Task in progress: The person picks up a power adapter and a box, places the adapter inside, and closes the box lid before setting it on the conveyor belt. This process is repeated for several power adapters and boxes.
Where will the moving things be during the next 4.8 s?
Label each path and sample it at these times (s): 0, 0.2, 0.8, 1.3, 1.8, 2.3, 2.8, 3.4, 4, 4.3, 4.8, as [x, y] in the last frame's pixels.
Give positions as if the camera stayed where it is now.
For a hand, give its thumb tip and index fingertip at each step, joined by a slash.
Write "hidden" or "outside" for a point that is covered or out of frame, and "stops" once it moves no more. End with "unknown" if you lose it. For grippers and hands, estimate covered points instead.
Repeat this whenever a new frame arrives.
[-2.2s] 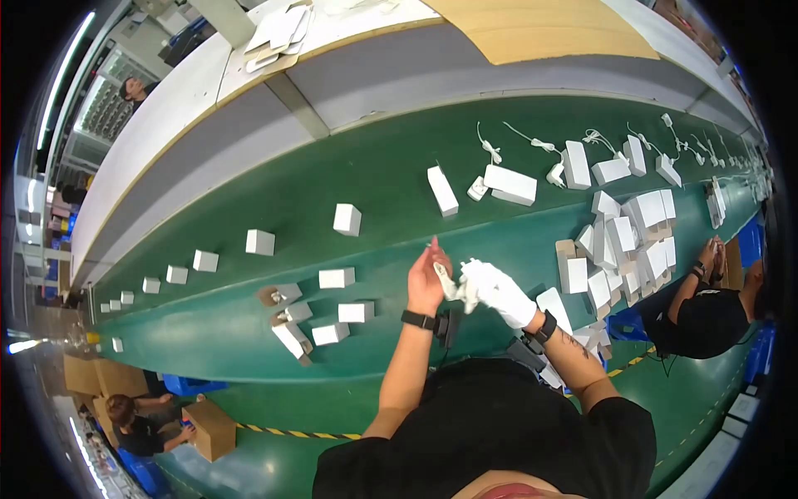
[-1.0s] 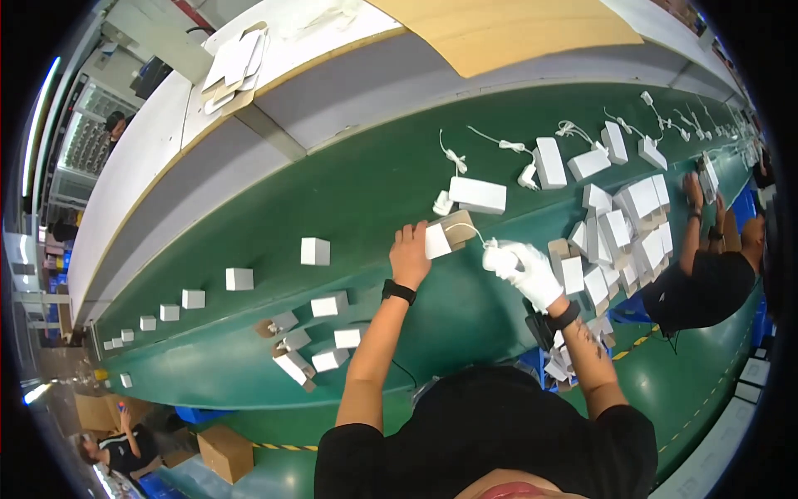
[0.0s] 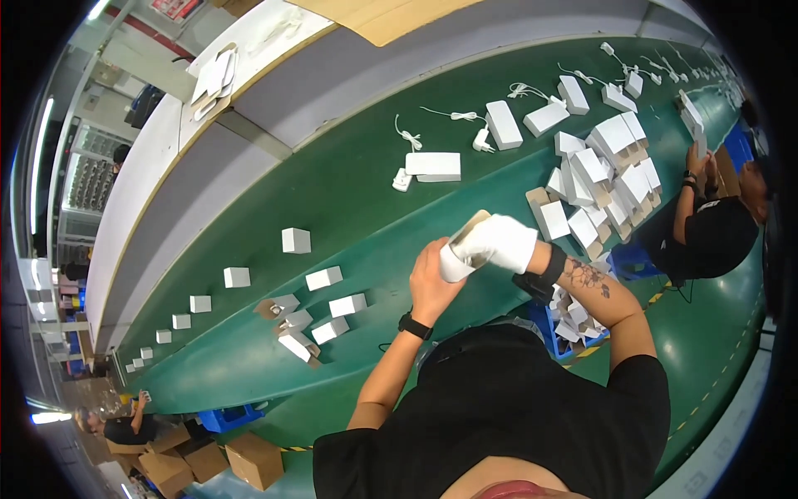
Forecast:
white power adapter with cord: [471, 256] [449, 251] [503, 290] hidden hidden hidden hidden hidden hidden hidden hidden
small white cardboard box: [458, 258] [447, 257] [512, 303] [518, 314] [507, 311] [497, 313] [455, 310] [309, 231] [277, 245] stops
white power adapter with cord: [401, 180] [401, 180] [401, 180] [401, 180] [401, 180] [401, 180] [401, 180] [335, 206] [363, 217] [371, 215] [389, 185]
small white cardboard box: [433, 166] [433, 166] [433, 166] [433, 166] [433, 166] [433, 166] [433, 166] [433, 166] [433, 166] [433, 166] [364, 186]
left hand: [463, 269]/[443, 238] [460, 267]/[431, 238] [501, 317]/[501, 276] [501, 322]/[501, 291] [512, 320]/[509, 291] [506, 324]/[501, 295] [483, 323]/[481, 298] [333, 234]/[315, 252] [360, 218]/[374, 203] [380, 214]/[388, 202] [388, 204]/[359, 202]
right hand: [468, 252]/[460, 247] [480, 240]/[475, 212] [505, 312]/[511, 274] [515, 303]/[505, 283] [511, 304]/[503, 289] [505, 310]/[496, 295] [472, 311]/[461, 292] [364, 208]/[359, 199] [398, 239]/[390, 220] [404, 246]/[396, 221] [438, 198]/[431, 195]

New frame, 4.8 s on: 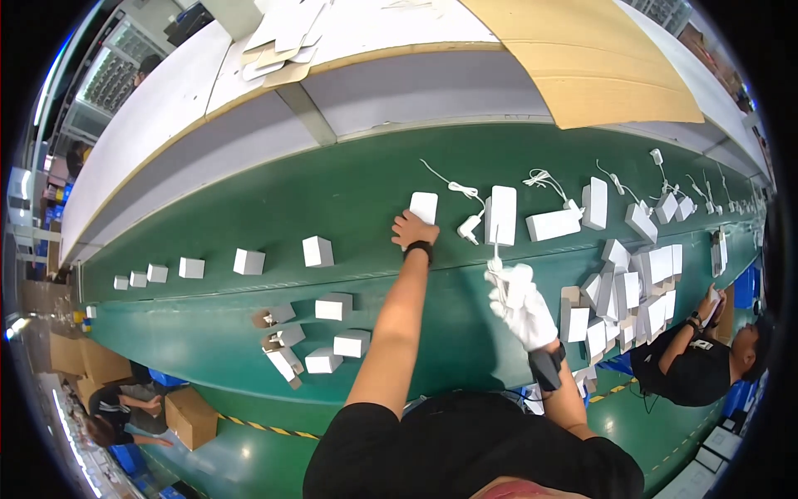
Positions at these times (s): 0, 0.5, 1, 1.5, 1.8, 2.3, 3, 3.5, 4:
white power adapter with cord: [503, 281] [516, 373] [515, 413] [504, 401] [519, 417] hidden hidden hidden hidden
small white cardboard box: [423, 210] [448, 314] [473, 359] [480, 371] [482, 376] [480, 410] [481, 402] [475, 405] [339, 238]
white power adapter with cord: [470, 227] [470, 227] [470, 227] [470, 227] [470, 227] [470, 227] [470, 227] [470, 227] [385, 239]
left hand: [433, 231]/[400, 214] [438, 337]/[465, 286] [478, 384]/[488, 332] [472, 353]/[461, 326] [476, 372]/[465, 340] [474, 405]/[481, 386] [477, 414]/[473, 373] [473, 413]/[472, 378] [354, 239]/[329, 238]
right hand: [520, 287]/[505, 267] [515, 325]/[483, 326] [488, 369]/[493, 354] [479, 378]/[492, 337] [480, 373]/[493, 333] [484, 391]/[487, 354] [487, 388]/[475, 373] [478, 402]/[469, 379] [401, 235]/[397, 228]

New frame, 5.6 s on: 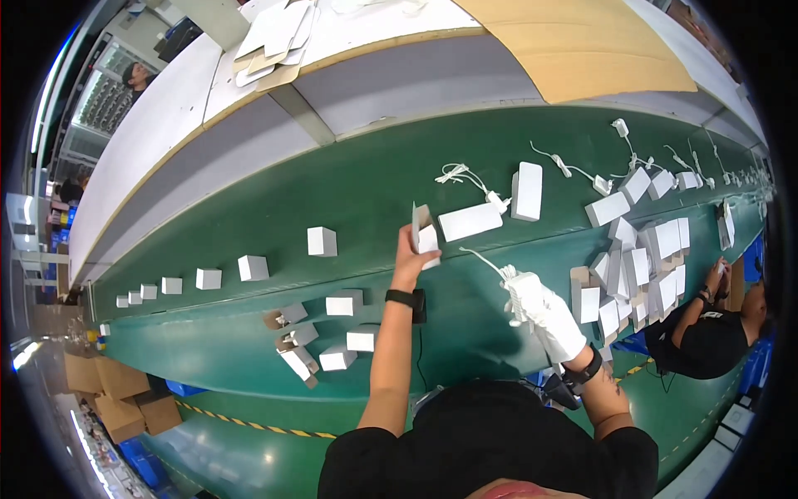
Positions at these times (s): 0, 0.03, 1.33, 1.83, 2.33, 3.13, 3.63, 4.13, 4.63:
white power adapter with cord: [520, 291] [525, 296] [512, 433] [508, 420] [504, 407] hidden hidden hidden hidden
small white cardboard box: [425, 237] [432, 245] [484, 377] [477, 390] [496, 386] [510, 412] [508, 401] [497, 404] [463, 397]
left hand: [444, 256]/[420, 225] [446, 262]/[425, 228] [486, 380]/[487, 324] [481, 372]/[481, 329] [485, 368]/[469, 333] [498, 411]/[509, 386] [505, 408]/[497, 374] [496, 412]/[490, 375] [469, 409]/[465, 367]
right hand: [526, 303]/[511, 283] [527, 306]/[511, 287] [496, 365]/[496, 350] [491, 363]/[480, 348] [489, 368]/[499, 322] [507, 392]/[504, 352] [513, 388]/[500, 370] [504, 394]/[495, 372] [476, 395]/[463, 372]

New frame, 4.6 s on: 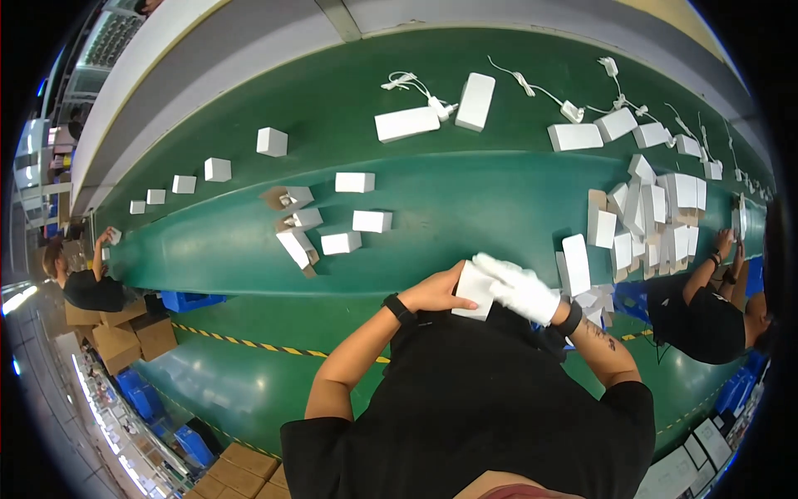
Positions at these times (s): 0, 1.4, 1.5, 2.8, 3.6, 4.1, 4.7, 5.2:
small white cardboard box: [474, 291] [317, 140] stops
white power adapter with cord: [439, 107] [442, 130] [454, 159] [432, 181] [474, 171] [471, 173] [424, 119] [390, 113]
small white cardboard box: [407, 124] [407, 124] [407, 124] [407, 124] [414, 136] [458, 172] [421, 116] [387, 116]
white power adapter with cord: [571, 111] [571, 111] [571, 111] [571, 111] [571, 111] [571, 111] [554, 112] [543, 113]
left hand: [477, 312]/[476, 266] [377, 115]/[415, 126] [384, 115]/[422, 122] [413, 138]/[430, 128] [413, 160]/[422, 123] [453, 200]/[465, 155] [433, 136]/[424, 101] [369, 133]/[351, 103]
right hand: [488, 290]/[477, 262] [439, 132]/[448, 121] [452, 159]/[459, 147] [437, 183]/[434, 173] [494, 167]/[463, 175] [466, 182]/[463, 170] [518, 118]/[519, 97] [537, 116]/[547, 112]

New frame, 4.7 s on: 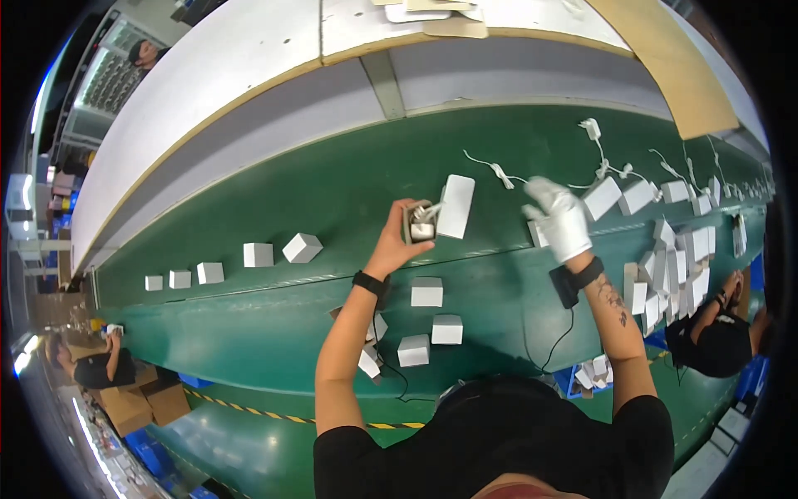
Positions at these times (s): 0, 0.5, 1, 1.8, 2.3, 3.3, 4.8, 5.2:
white power adapter with cord: [423, 228] [393, 226] stops
small white cardboard box: [419, 225] [394, 230] stops
white power adapter with cord: [550, 190] [545, 189] [584, 270] [534, 262] [563, 247] [502, 210] [455, 222] [455, 222]
small white cardboard box: [455, 206] [455, 206] [455, 206] [455, 206] [470, 217] [504, 212] [461, 226] [461, 226]
white power adapter with cord: [591, 128] [591, 128] [591, 128] [591, 128] [591, 128] [591, 128] [580, 279] [615, 265]
small white cardboard box: [539, 233] [539, 233] [539, 233] [539, 233] [539, 233] [539, 233] [539, 233] [508, 235]
left hand: [434, 245]/[421, 204] [363, 241]/[341, 209] [520, 284]/[552, 291] [521, 238]/[529, 231] [475, 235]/[455, 204] [508, 232]/[493, 195] [565, 245]/[562, 229] [507, 249]/[489, 212]
right hand: [527, 213]/[526, 188] [541, 195]/[550, 189] [587, 278]/[585, 266] [528, 274]/[531, 255] [574, 253]/[559, 232] [585, 188]/[587, 177] [577, 284]/[582, 268] [627, 267]/[602, 255]

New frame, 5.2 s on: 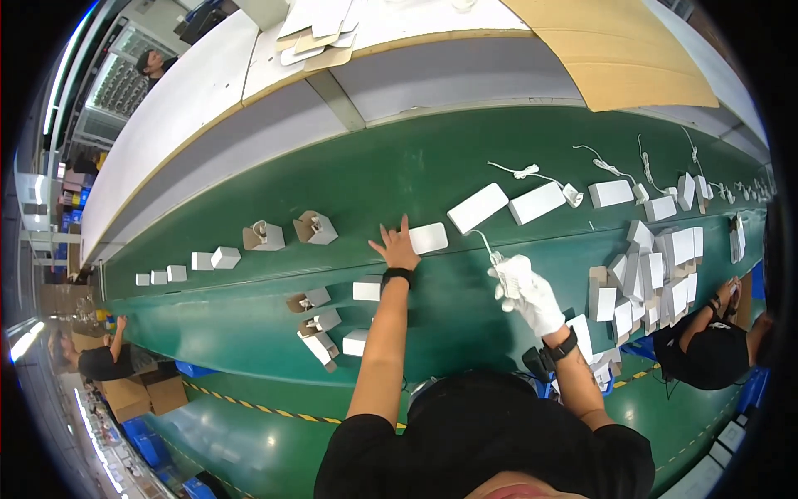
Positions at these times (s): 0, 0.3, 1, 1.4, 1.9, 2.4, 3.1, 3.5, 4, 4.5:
white power adapter with cord: [509, 277] [526, 287] [505, 284] [480, 249] [414, 228] [349, 209] [349, 209] [349, 209] [349, 209] hidden
small white cardboard box: [425, 238] [459, 255] [486, 290] [480, 253] [364, 207] [347, 213] stops
white power adapter with cord: [572, 195] [572, 195] [572, 195] [572, 195] [553, 195] [598, 235] [496, 304] [501, 271] [522, 258] [568, 291]
small white cardboard box: [478, 208] [478, 208] [478, 208] [478, 208] [478, 208] [478, 208] [478, 208] [478, 208] [478, 208] [471, 243]
left hand: [426, 253]/[406, 215] [459, 277]/[454, 234] [487, 315]/[490, 265] [490, 275]/[489, 235] [370, 208]/[354, 183] [479, 284]/[497, 294] [487, 261]/[499, 250] [491, 246]/[501, 239] [471, 222]/[464, 206] [443, 240]/[436, 207]
right hand: [524, 281]/[504, 264] [546, 294]/[517, 274] [505, 293]/[509, 282] [489, 261]/[493, 259] [539, 202]/[552, 186] [560, 220]/[568, 222] [483, 306]/[487, 280] [483, 284]/[483, 265] [494, 251]/[488, 245] [551, 295]/[533, 270]

